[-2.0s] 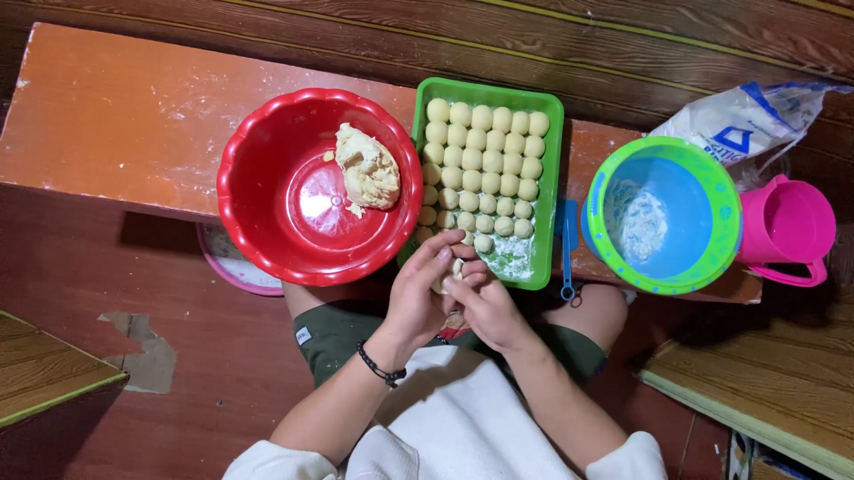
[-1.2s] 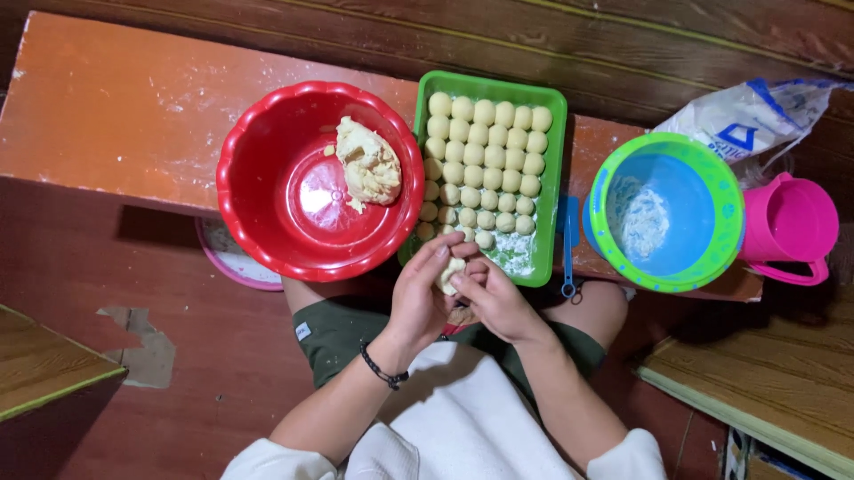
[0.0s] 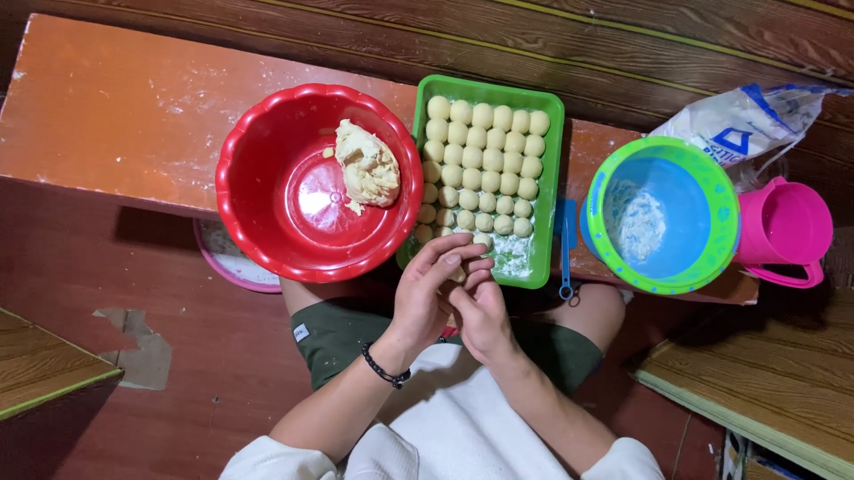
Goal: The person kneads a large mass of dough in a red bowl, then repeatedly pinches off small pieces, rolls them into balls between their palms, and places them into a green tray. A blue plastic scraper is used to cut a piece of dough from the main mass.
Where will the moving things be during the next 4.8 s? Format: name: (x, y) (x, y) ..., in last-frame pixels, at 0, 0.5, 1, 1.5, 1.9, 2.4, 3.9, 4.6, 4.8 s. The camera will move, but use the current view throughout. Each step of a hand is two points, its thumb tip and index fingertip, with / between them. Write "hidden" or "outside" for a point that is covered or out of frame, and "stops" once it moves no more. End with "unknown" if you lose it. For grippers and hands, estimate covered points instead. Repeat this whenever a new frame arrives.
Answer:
small pale dough piece: (456, 276) (450, 282) (448, 277) (463, 275) (456, 278) (445, 279) (430, 265) (444, 274) (448, 272)
left hand: (456, 258)/(466, 235) (452, 259)/(463, 235) (451, 254)/(465, 235) (455, 255)/(471, 244) (451, 255)/(465, 241) (447, 255)/(461, 235) (411, 220)/(445, 217) (430, 226)/(478, 232) (441, 234)/(472, 231)
right hand: (441, 283)/(444, 275) (456, 272)/(461, 264) (441, 271)/(443, 261) (455, 290)/(466, 276) (451, 282)/(460, 277) (455, 264)/(452, 269) (442, 304)/(426, 283) (439, 284)/(452, 247) (439, 282)/(447, 257)

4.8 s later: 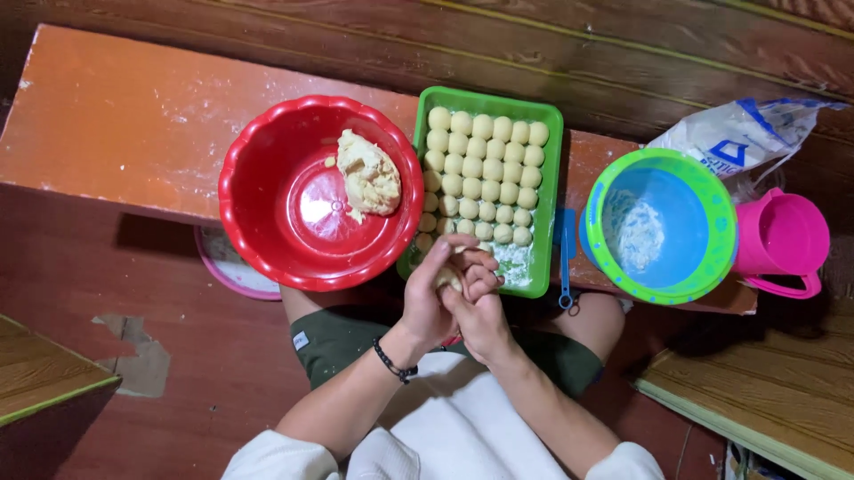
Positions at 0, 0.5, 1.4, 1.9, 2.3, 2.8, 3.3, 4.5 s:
small pale dough piece: (450, 280) (441, 288) (456, 280) (465, 275) (464, 275) (473, 275) (460, 277) (481, 271)
left hand: (443, 242)/(474, 240) (454, 261)/(457, 248) (457, 248)/(462, 233) (456, 244)/(473, 241) (458, 245)/(479, 253) (471, 246)/(491, 263) (460, 242)/(476, 257) (478, 247)/(498, 264)
right hand: (440, 290)/(449, 265) (459, 299)/(442, 277) (446, 286)/(456, 286) (450, 276)/(469, 249) (459, 267)/(455, 227) (465, 281)/(476, 240) (471, 273)/(478, 236) (475, 274)/(483, 248)

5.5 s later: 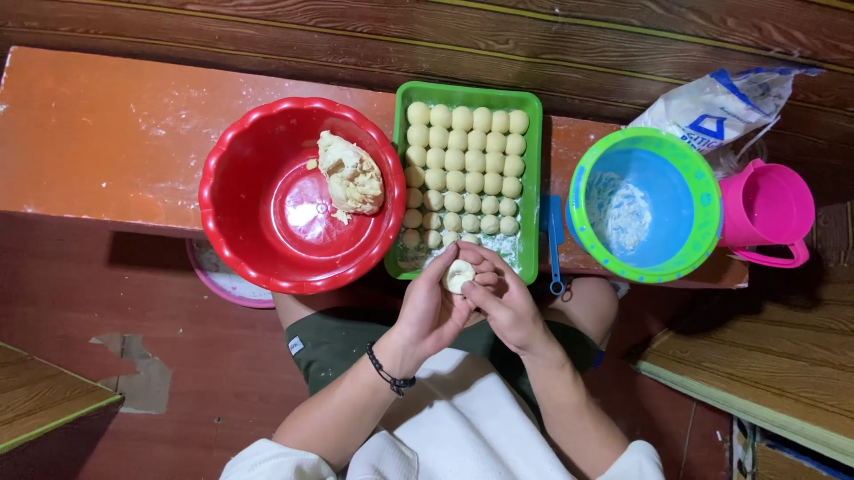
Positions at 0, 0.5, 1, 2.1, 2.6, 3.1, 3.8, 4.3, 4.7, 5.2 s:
right hand: (458, 284)/(461, 234) (457, 281)/(453, 231) (449, 296)/(453, 236) (445, 293)/(458, 239) (450, 275)/(451, 231) (465, 293)/(462, 233) (450, 289)/(457, 235) (457, 281)/(461, 240) (453, 300)/(486, 230) (447, 276)/(450, 236)

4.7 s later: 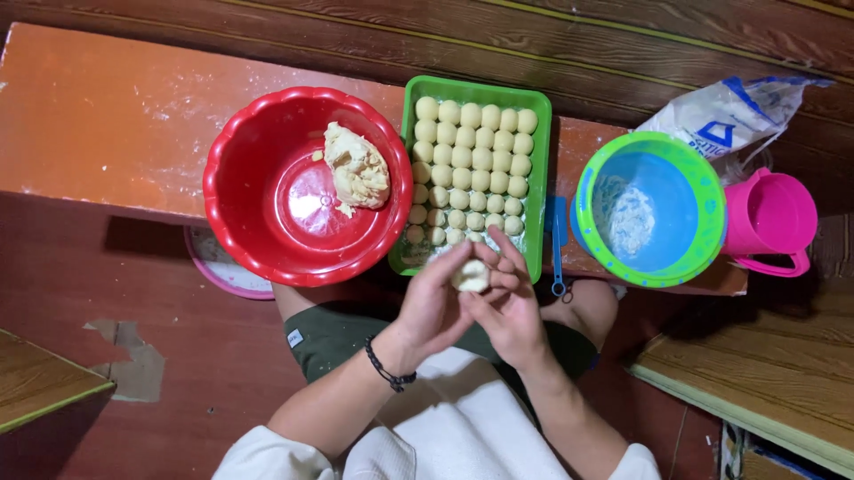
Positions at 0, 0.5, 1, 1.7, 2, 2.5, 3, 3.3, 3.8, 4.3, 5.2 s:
small pale dough piece: (471, 276) (463, 276) (475, 278) (454, 275) (463, 260) (456, 272) (448, 265) (447, 267) (449, 271) (449, 284) (479, 292)
left hand: (469, 243)/(497, 254) (456, 249)/(481, 254) (472, 254)/(493, 260) (450, 238)/(474, 250) (450, 239)/(475, 247) (449, 239)/(471, 252) (446, 244)/(472, 255) (443, 242)/(464, 252) (439, 244)/(457, 258) (448, 240)/(466, 260) (433, 253)/(473, 226)
right hand: (462, 297)/(497, 228) (456, 272)/(460, 232) (466, 283)/(474, 242) (463, 285)/(469, 232) (458, 257)/(471, 226) (452, 272)/(465, 219) (436, 267)/(446, 222) (439, 267)/(465, 218) (437, 279)/(446, 220) (453, 270)/(471, 220) (463, 287)/(472, 227)

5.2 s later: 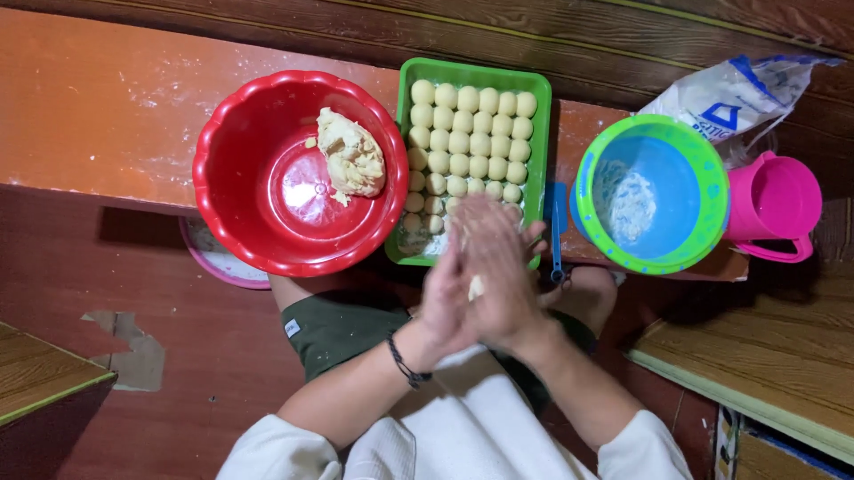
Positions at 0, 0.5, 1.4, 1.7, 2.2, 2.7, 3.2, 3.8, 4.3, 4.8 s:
small pale dough piece: (475, 287) (465, 290) (451, 296) (457, 297) hidden hidden hidden (460, 272) (429, 264) (428, 252)
left hand: (429, 248)/(469, 219) (462, 228)/(503, 214) (436, 226)/(477, 221) (450, 245)/(488, 235) (478, 279)/(503, 272) (487, 279)/(500, 268) (474, 255)/(510, 252) (456, 241)/(480, 252) (429, 231)/(448, 240) (415, 226)/(447, 228)
right hand: (458, 281)/(467, 221) (470, 325)/(482, 249) (435, 308)/(448, 246) (436, 305)/(452, 242) (429, 319)/(434, 244) (423, 292)/(430, 238) (465, 269)/(463, 211) (515, 241)/(500, 274) (495, 260)/(485, 292) (520, 255)/(502, 295)

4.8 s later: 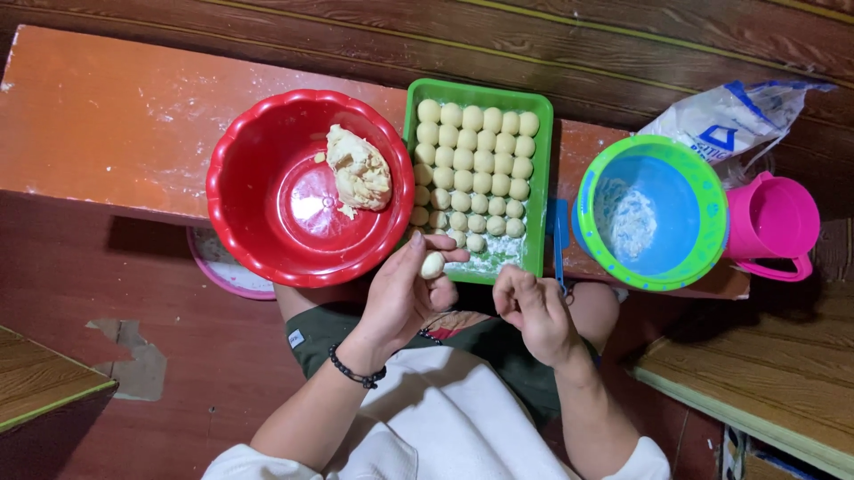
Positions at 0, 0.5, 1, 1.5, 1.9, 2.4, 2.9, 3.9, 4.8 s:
small pale dough piece: (432, 265) (467, 269) (467, 269) (468, 268) (468, 271) (463, 272) (463, 282) (461, 270) (423, 271)
left hand: (420, 239)/(452, 242) (453, 263)/(477, 238) (462, 277)/(472, 240) (464, 274)/(471, 239) (459, 272)/(477, 239) (457, 278)/(464, 244) (451, 275)/(472, 254) (460, 283)/(463, 247) (409, 242)/(446, 240)
right hand: (523, 269)/(504, 309) (464, 283)/(479, 253) (479, 274)/(481, 263) (487, 266)/(483, 262) (488, 278)/(487, 266) (479, 274)/(474, 270) (480, 286)/(472, 265) (474, 274)/(470, 269) (504, 278)/(498, 260)

